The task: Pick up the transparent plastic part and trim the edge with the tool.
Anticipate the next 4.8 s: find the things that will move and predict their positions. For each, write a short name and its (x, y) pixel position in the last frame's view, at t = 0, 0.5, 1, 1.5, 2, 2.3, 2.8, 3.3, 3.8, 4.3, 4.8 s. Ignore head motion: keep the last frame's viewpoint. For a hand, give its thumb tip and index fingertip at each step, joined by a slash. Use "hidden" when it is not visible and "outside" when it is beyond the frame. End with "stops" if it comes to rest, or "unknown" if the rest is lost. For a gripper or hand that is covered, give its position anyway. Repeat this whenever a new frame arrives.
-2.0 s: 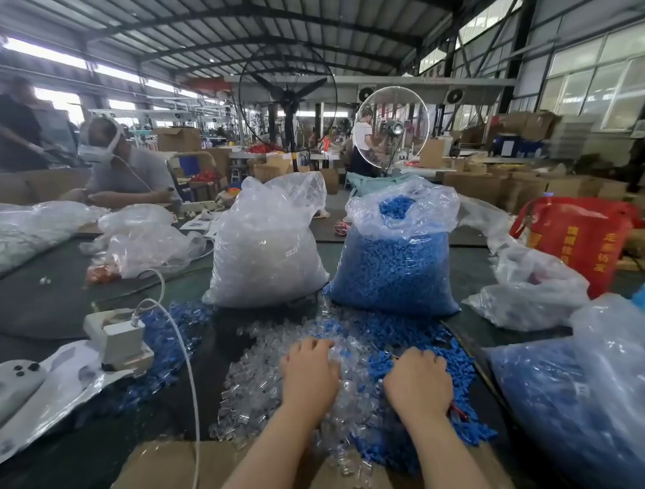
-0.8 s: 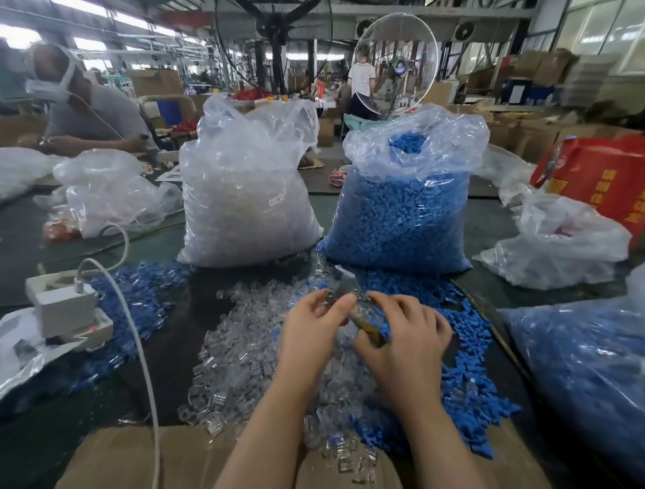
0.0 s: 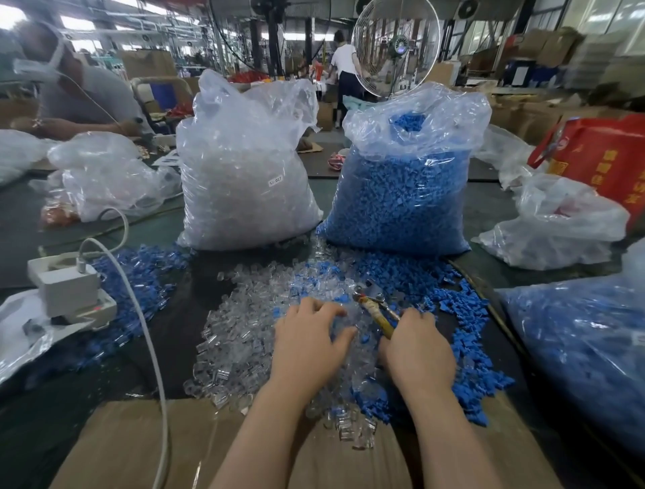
yellow-handled cutting pliers: (377, 311) (379, 311) (372, 311) (368, 297) (327, 315) (338, 303) (349, 287) (389, 284) (383, 299) (390, 265) (380, 268)
small clear and blue plastic parts: hidden hidden hidden hidden hidden hidden (336, 297) (342, 296) (341, 297) (355, 292) (350, 289)
left hand: (355, 321)/(346, 308) (355, 326)/(345, 315) (336, 321)/(333, 316) (336, 323)/(328, 318) (320, 338)/(317, 344) (324, 331)/(328, 322) (340, 302)/(341, 288) (344, 301)/(346, 289) (343, 305)/(344, 291) (353, 304)/(354, 292) (350, 298)/(348, 284)
right hand: (387, 330)/(407, 318) (388, 330)/(406, 323) (377, 330)/(390, 329) (371, 316)/(380, 317) (338, 335)/(348, 332) (343, 322)/(353, 323) (339, 313)/(341, 312) (391, 312)/(397, 310) (388, 322)/(398, 324) (359, 293)/(358, 287) (354, 296)/(350, 291)

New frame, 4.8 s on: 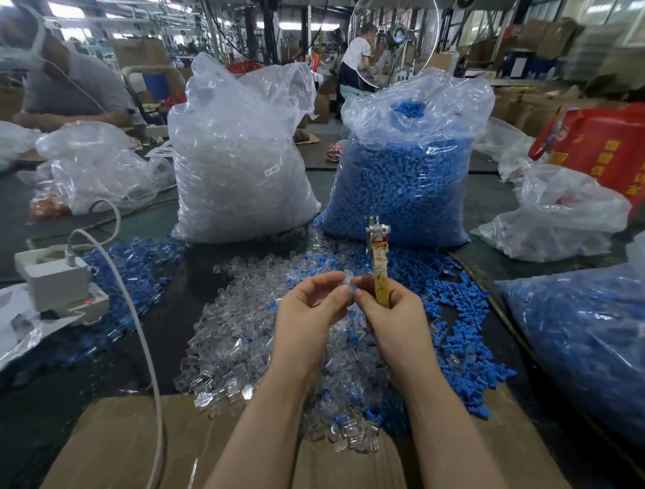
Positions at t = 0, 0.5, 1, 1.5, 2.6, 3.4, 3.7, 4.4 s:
yellow-handled cutting pliers: (380, 260) (391, 257) (388, 258) (385, 258) (374, 260) (351, 293) (347, 296) (347, 298)
small clear and blue plastic parts: (349, 281) (335, 280) (341, 285) (340, 279) (344, 280) (315, 274) stops
left hand: (348, 290)/(347, 276) (341, 290)/(339, 276) (337, 288)/(329, 273) (342, 287)/(337, 278) (346, 286)/(341, 274) (311, 276)/(297, 261) stops
right hand: (353, 289)/(349, 283) (357, 284)/(359, 283) (354, 283)/(357, 285) (352, 282)/(356, 283) (353, 288)/(349, 285) (348, 331)/(353, 318) (346, 335)/(354, 322) (358, 340)/(349, 327)

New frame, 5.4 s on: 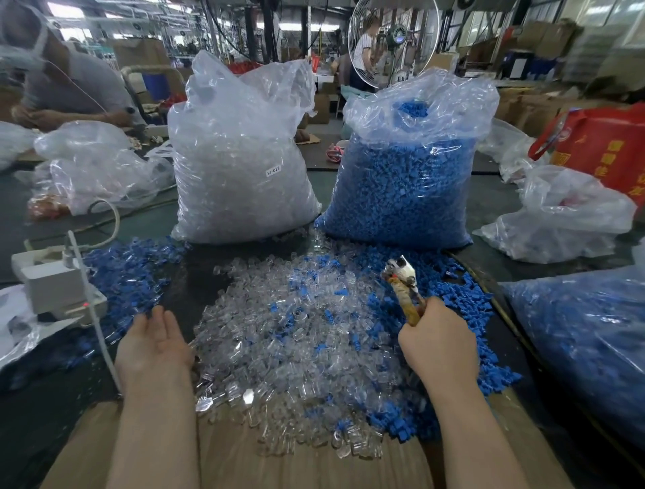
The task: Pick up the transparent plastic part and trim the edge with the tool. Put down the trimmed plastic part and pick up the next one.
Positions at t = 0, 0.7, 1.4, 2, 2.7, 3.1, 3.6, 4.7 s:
yellow-handled cutting pliers: (404, 292) (395, 307) (388, 305) (386, 314) (401, 261) (394, 265) (386, 268) (362, 298)
small clear and blue plastic parts: hidden hidden hidden (346, 305) (354, 298) (354, 288) (354, 284) (327, 282)
left hand: (152, 326)/(158, 312) (351, 330)/(346, 315) (343, 316)/(345, 303) (351, 308)/(342, 311) (356, 302)/(351, 301) (351, 294)/(347, 294) (354, 292)/(351, 290) (318, 276)/(318, 277)
right hand: (411, 321)/(420, 320) (409, 333)/(418, 328) (400, 325)/(406, 321) (401, 334)/(408, 335) (370, 291)/(374, 289) (362, 288)/(366, 291) (358, 287)/(366, 296) (356, 337)/(356, 321)

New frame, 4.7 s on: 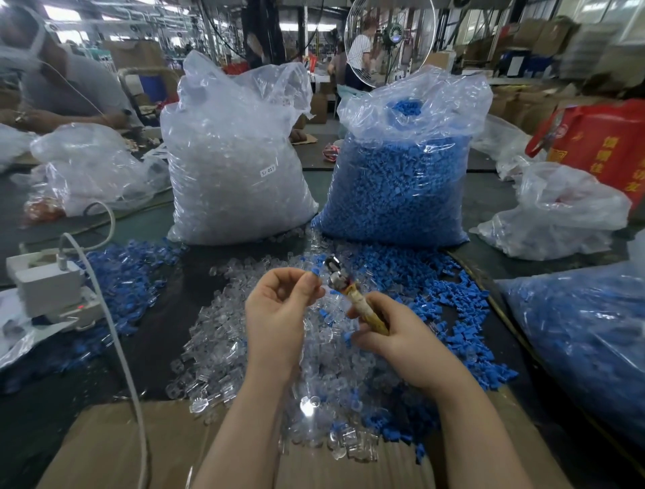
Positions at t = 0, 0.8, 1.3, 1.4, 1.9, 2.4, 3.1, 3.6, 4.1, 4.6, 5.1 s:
yellow-handled cutting pliers: (357, 297) (351, 303) (387, 289) (400, 291) (397, 309) (393, 306) (377, 278) (365, 277) stops
small clear and blue plastic parts: (321, 282) (321, 281) (195, 285) (165, 298) hidden hidden hidden hidden hidden hidden hidden
small clear and blue plastic parts: hidden hidden hidden hidden hidden hidden (328, 302) (333, 293) (334, 291) (334, 294) (344, 298)
left hand: (312, 277)/(312, 278) (316, 280)/(316, 281) (197, 283)/(198, 283) (168, 296)/(168, 293) (216, 285)/(208, 277) (338, 331)/(336, 315) (331, 305)/(331, 304) (331, 293)/(330, 291) (329, 289)/(327, 291) (332, 296)/(329, 294) (340, 302)/(338, 296)
right hand: (350, 337)/(351, 321) (358, 343)/(351, 331) (391, 316)/(392, 313) (406, 317)/(413, 312) (410, 334)/(421, 324) (404, 328)/(415, 324) (370, 303)/(372, 299) (351, 301)/(353, 300) (346, 298)/(356, 296) stops

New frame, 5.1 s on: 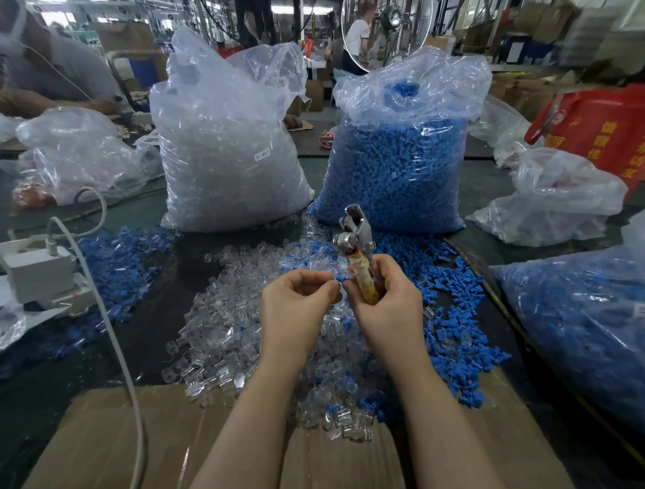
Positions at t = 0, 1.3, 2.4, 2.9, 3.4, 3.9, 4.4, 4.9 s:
yellow-handled cutting pliers: (360, 261) (351, 284) (349, 289) (346, 289) (348, 290) (374, 274) (405, 284) (396, 293)
small clear and blue plastic parts: (339, 281) (320, 266) (319, 264) (317, 264) (317, 264) hidden hidden hidden
left hand: (334, 286)/(333, 280) (312, 264)/(312, 262) (315, 266)/(315, 265) (311, 265)/(313, 263) (311, 267)/(313, 264) (170, 281)/(167, 279) (142, 329)/(135, 318) (308, 294)/(281, 270)
right hand: (341, 282)/(353, 278) (351, 311)/(351, 304) (360, 326)/(346, 312) (355, 327)/(345, 305) (357, 324)/(341, 307) (376, 302)/(381, 287) (409, 310)/(423, 302) (403, 319)/(420, 309)

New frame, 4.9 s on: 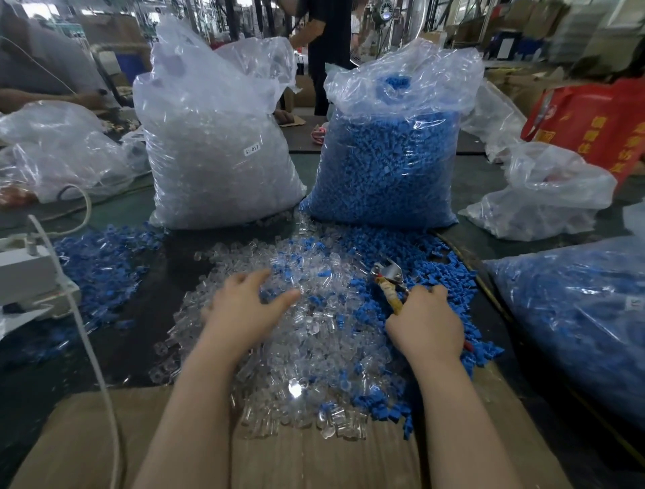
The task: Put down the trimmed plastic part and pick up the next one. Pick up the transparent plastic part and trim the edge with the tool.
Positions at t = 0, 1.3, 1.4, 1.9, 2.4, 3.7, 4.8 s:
yellow-handled cutting pliers: (390, 288) (380, 253) (378, 253) (367, 252) (395, 259) (376, 250) (373, 248)
left hand: (301, 291)/(273, 268) (342, 287)/(341, 266) (339, 289)/(340, 267) (349, 290)/(359, 264) (337, 278)/(330, 277) (337, 276)/(332, 270) (341, 273)/(337, 269)
right hand: (397, 315)/(414, 304) (370, 278)/(375, 273) (365, 277)/(372, 279) (354, 286)/(345, 273) (395, 285)/(396, 278) (354, 273)/(357, 273) (348, 268)/(353, 270)

